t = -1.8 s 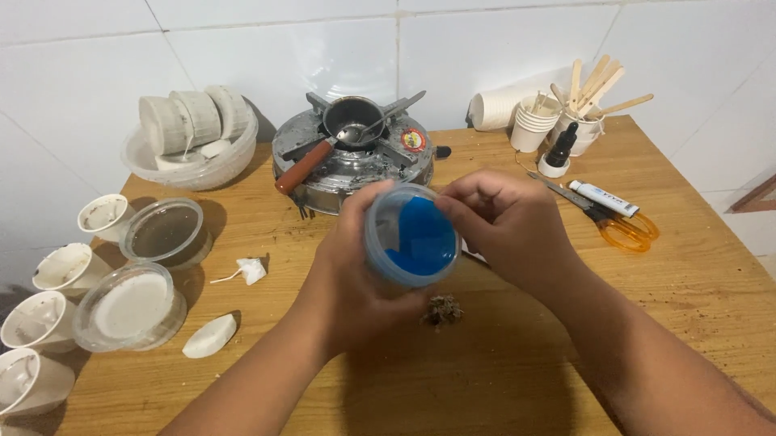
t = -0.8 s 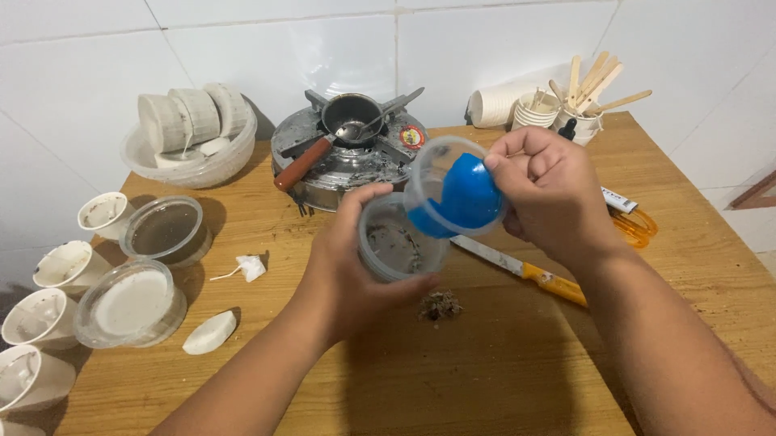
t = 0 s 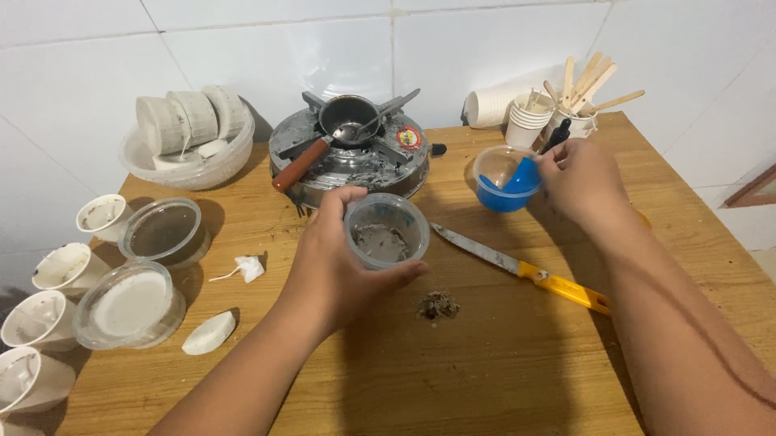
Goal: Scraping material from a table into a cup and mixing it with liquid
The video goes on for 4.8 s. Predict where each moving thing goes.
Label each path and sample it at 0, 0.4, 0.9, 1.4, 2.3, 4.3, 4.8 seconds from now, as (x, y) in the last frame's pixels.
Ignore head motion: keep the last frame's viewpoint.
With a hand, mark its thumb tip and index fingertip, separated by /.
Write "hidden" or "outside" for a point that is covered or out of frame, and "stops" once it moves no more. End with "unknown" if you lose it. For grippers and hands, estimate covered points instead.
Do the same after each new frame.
clear plastic cup with gray scrapings: (387, 233) (394, 236) (402, 243) (399, 240) (417, 258) hidden hidden
knife with orange handle: (524, 269) (524, 269) (524, 269) (525, 260) (527, 259) (530, 310) (549, 364)
left hand: (423, 269)/(363, 195) (427, 283)/(374, 194) (431, 287)/(382, 197) (426, 287)/(379, 198) (434, 315)/(403, 206) unknown
right hand: (542, 154)/(542, 175) (498, 189)/(517, 208) (474, 226)/(498, 228) (478, 236)/(492, 242) (496, 262)/(500, 258) (546, 296)/(518, 296) (575, 354)/(547, 341)

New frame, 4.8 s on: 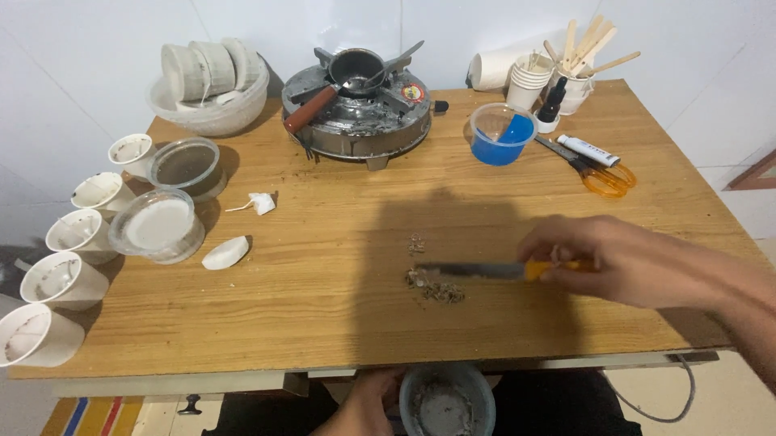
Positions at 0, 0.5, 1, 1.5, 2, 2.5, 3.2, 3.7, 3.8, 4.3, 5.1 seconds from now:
clear plastic cup with gray scrapings: hidden (446, 408) (447, 409) (447, 405) (439, 403) (433, 409) (443, 409) (444, 411) (444, 411) (426, 411) (420, 412)
knife with orange handle: (519, 270) (537, 313) (531, 292) (539, 326) (496, 241) (521, 342) (532, 269) (538, 280) (538, 304) (496, 254) (502, 352)
right hand: (546, 272)/(524, 264) (567, 315)/(543, 309) (566, 296)/(537, 292) (574, 313)/(539, 319) (528, 246)/(497, 245) (556, 326)/(523, 330) (566, 278)/(545, 279) (567, 291)/(553, 293) (569, 302)/(549, 303) (519, 260)/(504, 250) (534, 341)/(514, 340)

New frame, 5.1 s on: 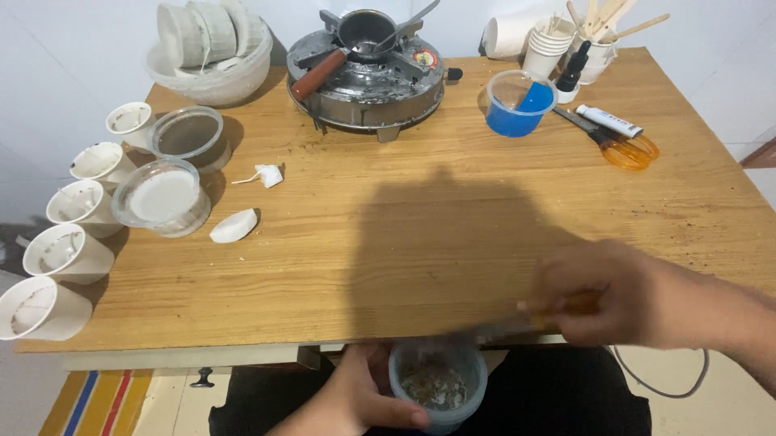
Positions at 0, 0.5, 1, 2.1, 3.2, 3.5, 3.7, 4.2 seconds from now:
clear plastic cup with gray scrapings: (438, 383) (441, 381) (472, 381) (498, 384) (436, 378) (424, 379) stops
knife with orange handle: (519, 325) (518, 296) (557, 256) (580, 244) (515, 191) (478, 317) (521, 209) (522, 233)
left hand: (427, 418)/(430, 324) (428, 415)/(437, 323) (458, 420)/(468, 333) (488, 413)/(479, 343) (420, 409)/(418, 337) (408, 410)/(415, 326) (406, 413)/(420, 329) (405, 414)/(425, 333)
right hand: (554, 314)/(533, 312) (542, 296)/(529, 288) (577, 282)/(562, 274) (610, 259)/(579, 240) (532, 199)/(506, 184) (509, 312)/(480, 296) (545, 230)/(509, 208) (538, 256)/(525, 246)

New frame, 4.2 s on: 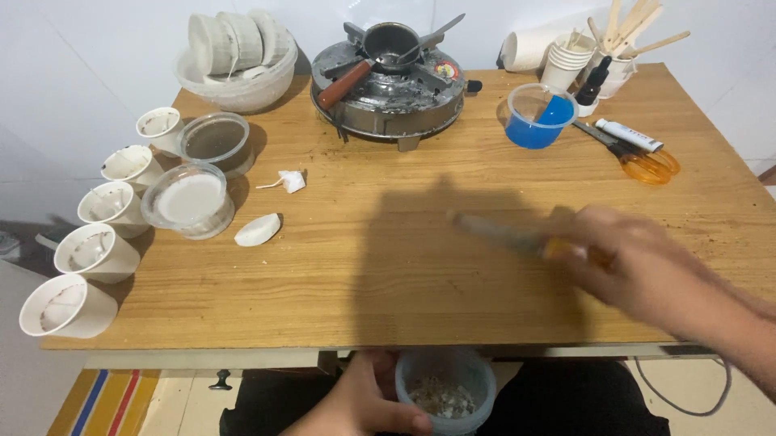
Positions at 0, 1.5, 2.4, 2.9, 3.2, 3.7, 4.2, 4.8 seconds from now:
clear plastic cup with gray scrapings: (445, 390) (414, 384) (451, 390) (489, 388) (501, 387) (495, 388) (472, 390) (569, 392)
knife with orange handle: (540, 243) (497, 298) (545, 287) (612, 201) (565, 261) (560, 322) (544, 268) (711, 252)
left hand: (425, 422)/(441, 341) (394, 407)/(395, 341) (431, 420)/(450, 349) (474, 413)/(479, 345) (487, 411)/(496, 349) (481, 413)/(480, 339) (457, 410)/(444, 343) (558, 410)/(560, 350)
right hand: (556, 267)/(542, 257) (525, 307)/(497, 297) (580, 315)/(551, 301) (632, 204)/(601, 192) (595, 263)/(563, 260) (581, 308)/(555, 300) (566, 285)/(541, 265) (732, 261)/(706, 249)

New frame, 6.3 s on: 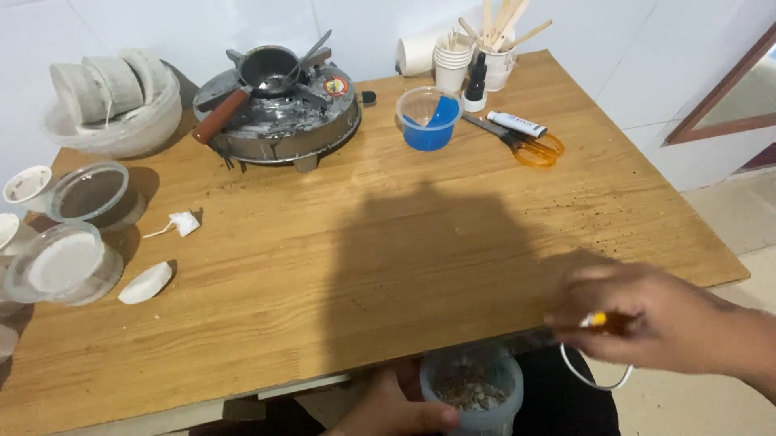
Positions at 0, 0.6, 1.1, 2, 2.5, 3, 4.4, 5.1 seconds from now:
clear plastic cup with gray scrapings: (472, 388) (475, 389) (475, 389) (461, 387) (431, 401) (393, 402) (310, 418) outside
knife with orange handle: (567, 326) (534, 306) (531, 308) (493, 290) (491, 354) (452, 267) (295, 236) (218, 228)
left hand: (454, 416)/(458, 341) (461, 418)/(468, 341) (460, 414)/(462, 341) (443, 418)/(452, 346) (406, 429)/(421, 355) (366, 429)/(391, 357) outside/(315, 365) outside/(206, 424)
right hand: (562, 334)/(549, 323) (550, 310)/(547, 302) (550, 312)/(544, 304) (516, 299)/(523, 293) (509, 336)/(495, 330) (467, 275)/(449, 260) (304, 234)/(294, 226) (215, 225)/(231, 226)

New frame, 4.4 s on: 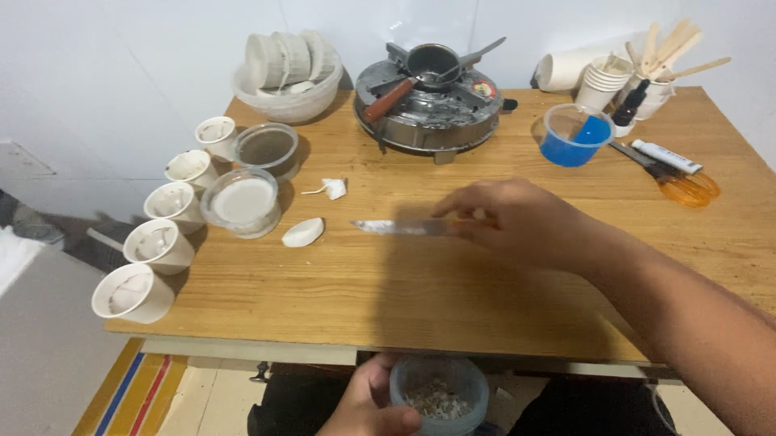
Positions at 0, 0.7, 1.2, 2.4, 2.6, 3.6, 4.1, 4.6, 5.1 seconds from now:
clear plastic cup with gray scrapings: (439, 396) (332, 428) (313, 415) (304, 393) (303, 393) (286, 388) (276, 389) (304, 393) (334, 392)
knife with orange handle: (441, 226) (370, 205) (380, 204) (382, 264) (374, 314) (365, 248) (316, 318) (335, 318) (418, 230)
left hand: (414, 417)/(436, 349) outside/(338, 375) outside/(323, 364) (285, 431)/(301, 361) (281, 429)/(300, 352) (265, 415)/(285, 349) (255, 408)/(273, 343) (285, 418)/(300, 352) (317, 414)/(317, 364)
right hand: (453, 226)/(439, 217) (375, 201)/(375, 205) (389, 201)/(385, 202) (409, 263)/(390, 264) (403, 302)/(380, 294) (395, 257)/(359, 245) (340, 310)/(334, 309) (385, 318)/(369, 294) (447, 252)/(416, 237)

